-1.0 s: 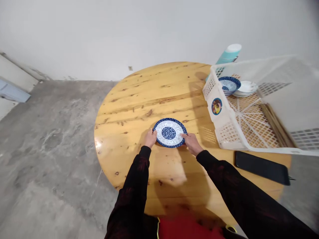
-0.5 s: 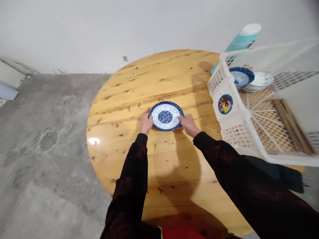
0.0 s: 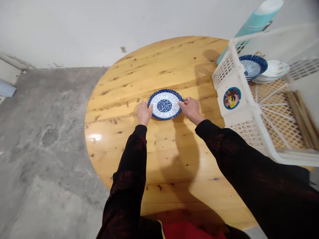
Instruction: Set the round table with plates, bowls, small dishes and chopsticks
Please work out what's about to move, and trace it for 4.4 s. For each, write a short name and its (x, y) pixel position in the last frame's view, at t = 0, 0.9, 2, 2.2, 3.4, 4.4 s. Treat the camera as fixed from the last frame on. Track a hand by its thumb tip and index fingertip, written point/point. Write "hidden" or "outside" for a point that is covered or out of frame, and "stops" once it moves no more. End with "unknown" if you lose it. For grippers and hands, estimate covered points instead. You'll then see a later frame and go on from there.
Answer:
blue and white patterned plate: (165, 105) (170, 115) (178, 183) (176, 184) (169, 177) (166, 179)
left hand: (150, 105)/(148, 105) (153, 115)/(148, 117) (157, 180)/(159, 180) (156, 181)/(158, 182) (153, 171)/(148, 176) (127, 177)/(128, 176)
right hand: (178, 104)/(180, 104) (191, 116)/(194, 117) (199, 188)/(200, 190) (197, 189)/(197, 190) (188, 185)/(188, 187) (200, 231)/(199, 224)

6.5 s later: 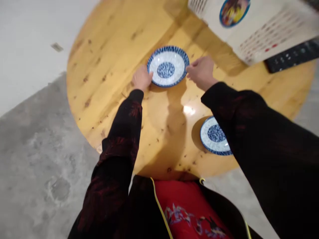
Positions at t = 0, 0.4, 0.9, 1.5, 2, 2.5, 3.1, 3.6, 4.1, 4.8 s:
blue and white patterned plate: hidden (169, 66) (164, 76) (148, 137) (145, 134) (140, 132) (136, 133) stops

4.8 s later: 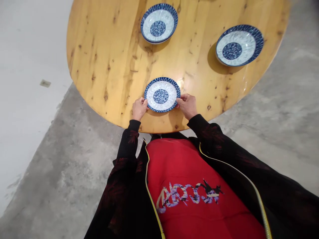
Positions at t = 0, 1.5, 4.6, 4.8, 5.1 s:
blue and white patterned plate: (159, 24) (159, 24) (161, 29) (154, 26) (126, 46)
left hand: (146, 100)/(146, 104) (137, 112)/(139, 116) (146, 23)/(142, 23) (136, 18)/(133, 20) (111, 41)/(106, 42)
right hand: (176, 99)/(177, 99) (189, 97)/(188, 98) (173, 43)/(171, 46) (167, 42)/(164, 46) (136, 65)/(137, 64)

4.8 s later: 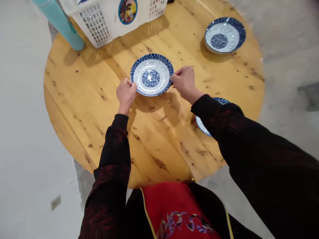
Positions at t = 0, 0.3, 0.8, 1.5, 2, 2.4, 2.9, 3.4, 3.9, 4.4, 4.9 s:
blue and white patterned plate: (152, 76) (150, 112) (162, 195) (142, 172) (131, 152) (131, 151) (134, 149) (133, 149) (134, 148) (132, 147) (137, 148)
left hand: (132, 83)/(131, 87) (129, 118)/(126, 124) (140, 194)/(137, 202) (124, 164)/(123, 168) (116, 145)/(115, 148) (116, 146)/(116, 148) (117, 145)/(114, 150) (117, 146)/(114, 152) (111, 145)/(110, 151) (117, 147)/(113, 154) (119, 150)/(115, 157)
right hand: (170, 77)/(171, 81) (169, 115)/(171, 114) (175, 185)/(178, 181) (159, 179)/(157, 167) (144, 164)/(144, 155) (146, 162)/(145, 155) (146, 163)/(144, 157) (145, 163)/(145, 157) (153, 162)/(154, 160) (146, 160)/(144, 160) (150, 161)/(147, 160)

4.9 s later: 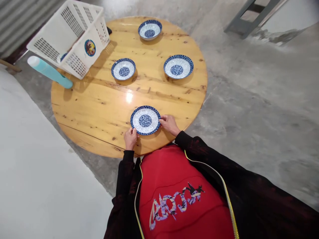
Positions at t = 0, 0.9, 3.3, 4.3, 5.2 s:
blue and white patterned plate: (124, 70) (124, 70) (127, 85) (84, 119) (81, 118)
left hand: (135, 129)/(135, 135) (135, 129)/(136, 135) (115, 89)/(118, 90) (75, 123)/(72, 128) (72, 122)/(70, 126)
right hand: (160, 121)/(157, 123) (159, 120)/(158, 122) (133, 91)/(134, 89) (93, 121)/(95, 123) (91, 120)/(90, 122)

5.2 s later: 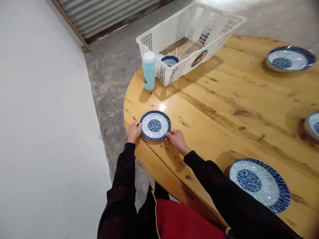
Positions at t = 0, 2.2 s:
left hand: (141, 124)/(138, 128) (145, 123)/(141, 121)
right hand: (166, 134)/(166, 137) (179, 167)/(177, 168)

